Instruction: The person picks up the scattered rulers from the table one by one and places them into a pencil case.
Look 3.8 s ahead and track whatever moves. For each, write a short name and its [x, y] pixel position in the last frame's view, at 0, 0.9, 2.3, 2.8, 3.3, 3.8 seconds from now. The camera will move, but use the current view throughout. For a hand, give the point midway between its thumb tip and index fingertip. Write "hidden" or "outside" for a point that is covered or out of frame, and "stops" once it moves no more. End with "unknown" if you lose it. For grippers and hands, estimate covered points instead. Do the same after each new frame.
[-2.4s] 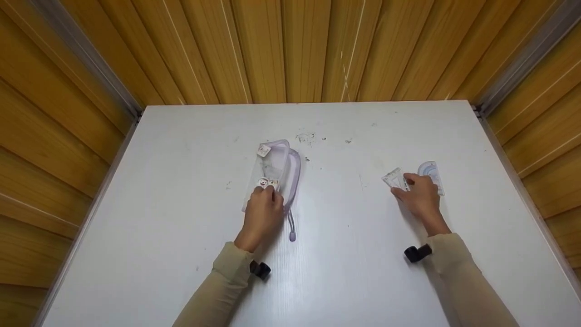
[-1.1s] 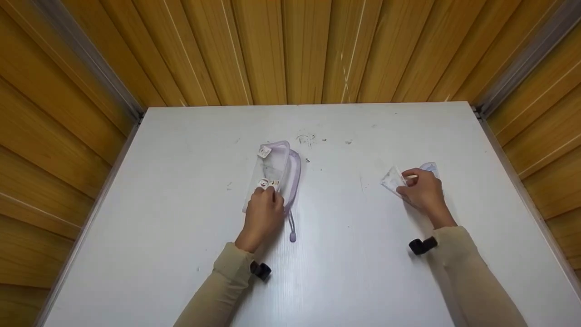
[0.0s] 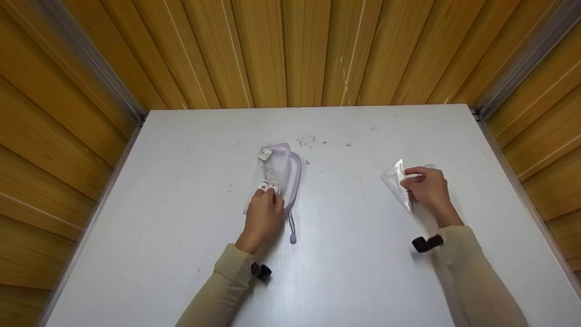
clear triangular ruler: [396, 182] [390, 180] [356, 165] [343, 163] [330, 162] [317, 162]
right hand: [407, 181] [402, 176] [368, 160] [356, 157] [342, 155] [329, 155]

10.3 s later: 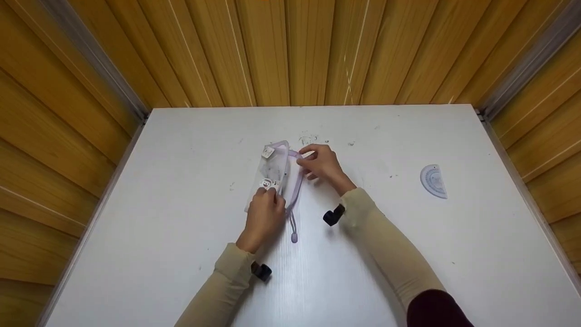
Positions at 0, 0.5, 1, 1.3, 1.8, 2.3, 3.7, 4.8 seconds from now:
right hand: [303, 160] [315, 158] [320, 157] [326, 156] [344, 153] [365, 144] [426, 153] [439, 172]

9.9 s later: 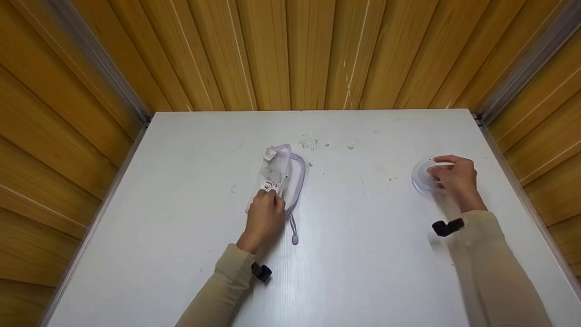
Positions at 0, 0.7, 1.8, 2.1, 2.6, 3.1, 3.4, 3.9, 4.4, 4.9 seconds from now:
translucent blue protractor: [425, 174] [417, 169] [388, 162] [379, 161] [367, 159] [354, 158] [347, 157] [332, 159] [319, 162] [305, 165]
right hand: [436, 167] [427, 163] [398, 155] [389, 153] [376, 151] [363, 151] [355, 150] [340, 152] [326, 155] [313, 157]

